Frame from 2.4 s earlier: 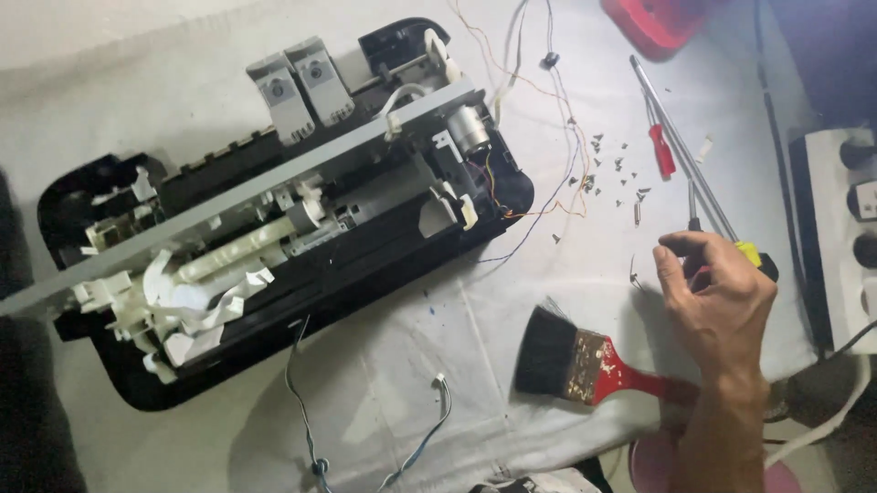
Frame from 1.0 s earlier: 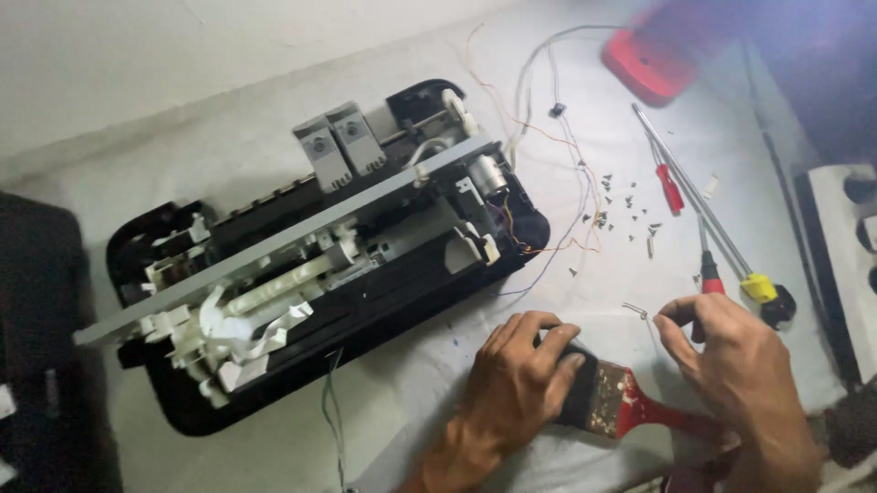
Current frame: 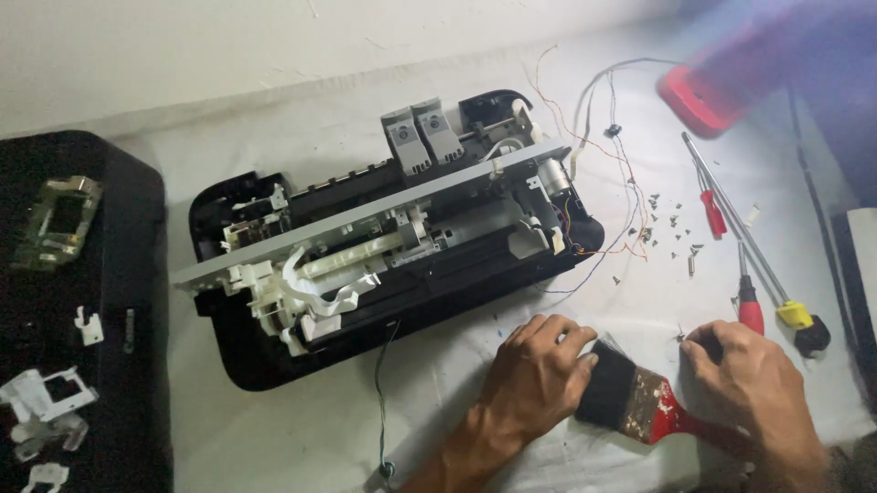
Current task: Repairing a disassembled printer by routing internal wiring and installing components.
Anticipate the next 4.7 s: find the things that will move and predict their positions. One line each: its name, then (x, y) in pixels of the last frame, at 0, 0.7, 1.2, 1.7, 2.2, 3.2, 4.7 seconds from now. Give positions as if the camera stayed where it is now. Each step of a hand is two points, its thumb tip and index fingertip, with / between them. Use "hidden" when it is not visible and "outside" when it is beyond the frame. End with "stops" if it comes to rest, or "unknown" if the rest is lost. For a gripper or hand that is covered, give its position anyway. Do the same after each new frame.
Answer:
small metal torsion spring: (681, 336) (541, 350) (517, 350) (489, 372) (449, 346) hidden hidden
left hand: (590, 360)/(594, 333) (539, 338)/(547, 338) (518, 310)/(516, 315) (497, 306)/(508, 324) (466, 287)/(476, 313) (306, 203)/(297, 181) (311, 206)/(310, 183)
right hand: (687, 349)/(697, 343) (574, 359)/(586, 362) (560, 365)/(563, 349) (549, 387)/(540, 370) (503, 341)/(508, 320) (360, 239)/(345, 216) (376, 237)/(367, 218)

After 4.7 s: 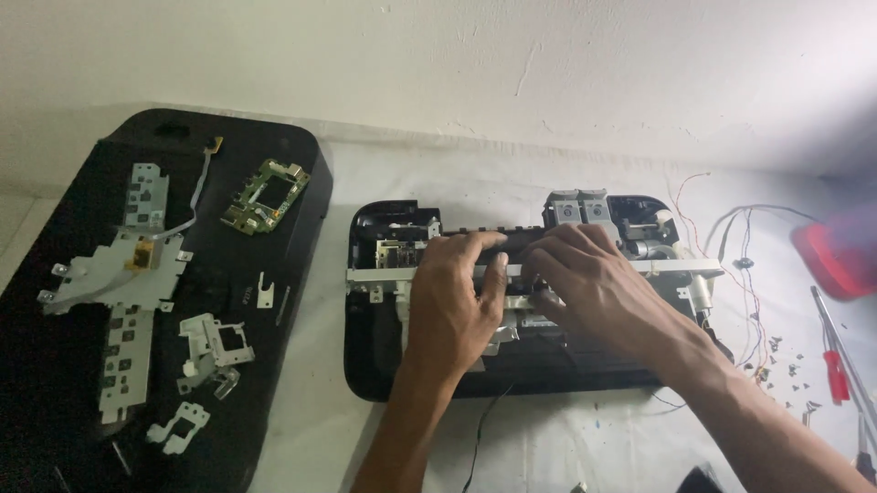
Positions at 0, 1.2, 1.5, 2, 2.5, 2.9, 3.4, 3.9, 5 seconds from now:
left hand: (503, 255)/(502, 236) (506, 259)/(502, 239) (502, 257)/(500, 239) (417, 250)/(413, 226) (412, 266)/(419, 248) (475, 278)/(467, 263) (526, 294)/(516, 277) (525, 293)/(506, 283) (732, 477)/(712, 413)
right hand: (530, 296)/(529, 277) (525, 284)/(518, 266) (529, 291)/(520, 259) (650, 333)/(662, 300) (667, 372)/(673, 345) (791, 468)/(803, 455) (847, 451)/(852, 437) outside outside

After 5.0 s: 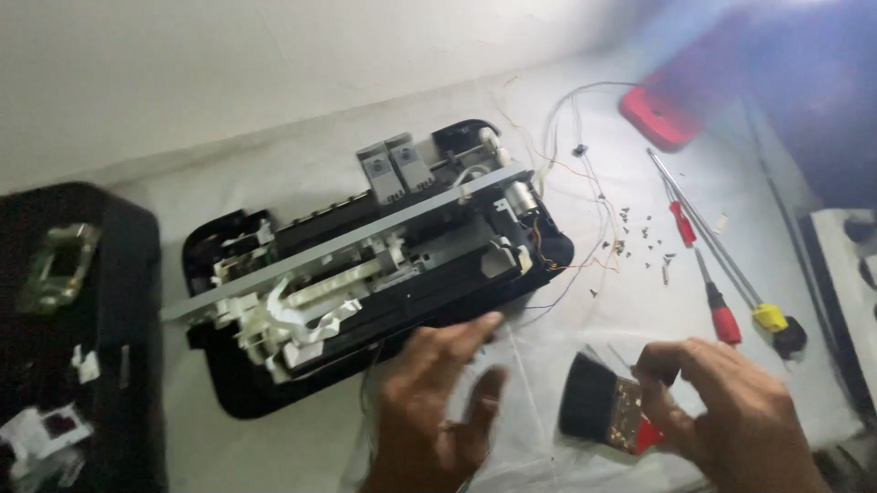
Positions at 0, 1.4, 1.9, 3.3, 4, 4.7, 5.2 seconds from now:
left hand: (498, 375)/(493, 319) (226, 301)/(230, 271) (249, 297)/(232, 272) (250, 299)/(225, 274) (242, 300)/(221, 275) (252, 308)/(246, 290) (264, 311)/(260, 296)
right hand: (639, 391)/(645, 373) (294, 273)/(290, 264) (296, 283)/(283, 276) (276, 283)/(281, 278) (301, 282)/(299, 280) (311, 275)/(285, 276) (298, 281)/(277, 278)

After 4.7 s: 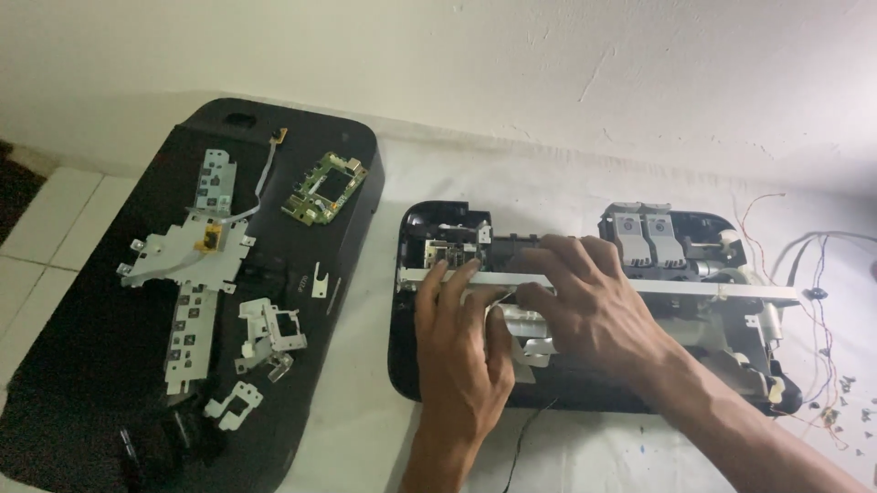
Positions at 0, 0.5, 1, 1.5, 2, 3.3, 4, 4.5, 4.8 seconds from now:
left hand: (494, 310)/(495, 290) (501, 317)/(502, 301) (580, 363)/(506, 296) (566, 346)/(506, 293) (566, 346)/(511, 282) (560, 361)/(509, 289) stops
right hand: (534, 298)/(522, 291) (522, 299)/(516, 290) (536, 294)/(552, 280) (547, 282)/(544, 290) (534, 295)/(536, 290) (520, 300)/(520, 297) (513, 298)/(517, 301) (518, 301)/(518, 300) (527, 290)/(521, 301)

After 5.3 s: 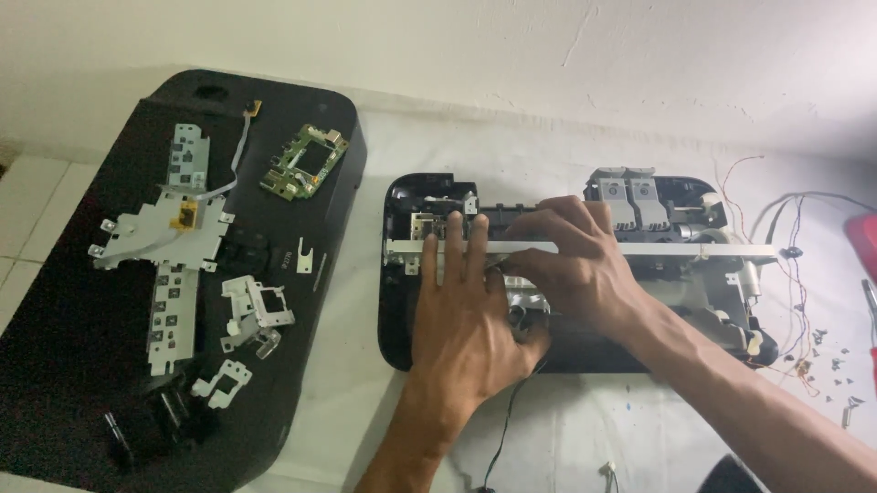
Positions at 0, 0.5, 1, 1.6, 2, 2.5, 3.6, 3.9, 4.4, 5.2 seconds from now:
left hand: (551, 323)/(497, 263) (546, 323)/(497, 264) (548, 327)/(501, 259) (544, 324)/(500, 261) (544, 324)/(501, 261) (546, 324)/(498, 256) (547, 328)/(501, 259) (545, 326)/(497, 282) (545, 321)/(497, 283) (543, 326)/(502, 265)
right hand: (503, 258)/(506, 268) (508, 271)/(504, 259) (504, 270)/(507, 263) (511, 265)/(515, 261) (514, 254)/(514, 265) (519, 268)/(515, 263) (517, 265)/(517, 262) (522, 272)/(518, 264) (516, 282)/(516, 273) (501, 272)/(514, 250)

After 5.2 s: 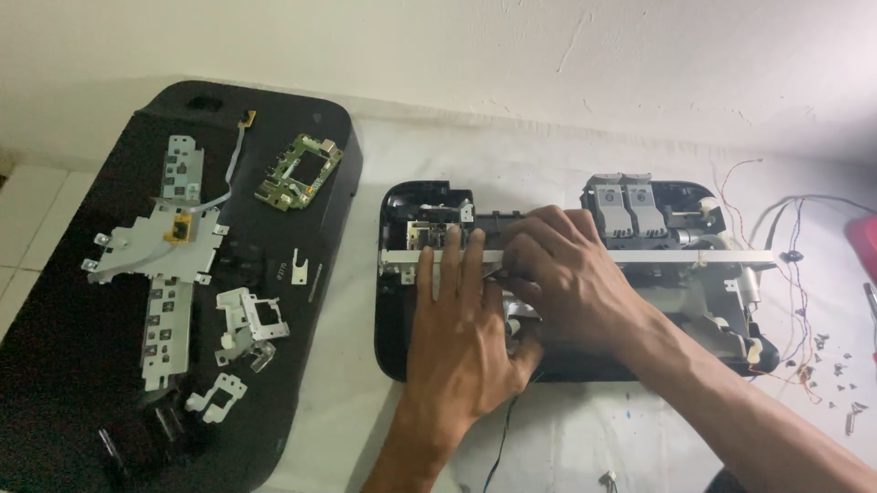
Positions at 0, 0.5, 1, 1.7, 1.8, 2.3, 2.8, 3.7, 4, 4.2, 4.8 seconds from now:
white flat ribbon cable: hidden hidden hidden (504, 323) (504, 323) (504, 323) (504, 323) (460, 304) (474, 296) (491, 298) (478, 310)
left hand: (539, 336)/(498, 274) (537, 332)/(493, 289) (538, 331)/(493, 287) (535, 329)/(507, 276) (507, 326)/(495, 268) (492, 349)/(476, 307) (463, 340)/(448, 318) (444, 285)/(434, 263) (460, 309)/(449, 294) (460, 320)/(453, 306) (453, 320)/(449, 311)
right hand: (496, 281)/(509, 260) (504, 261)/(513, 259) (509, 263)/(513, 254) (566, 260)/(574, 227) (607, 286)/(615, 256) (651, 390)/(667, 347) (646, 374)/(660, 345) (653, 374)/(663, 345) (596, 316)/(603, 296) (517, 269)/(512, 258) (481, 274)/(483, 258)

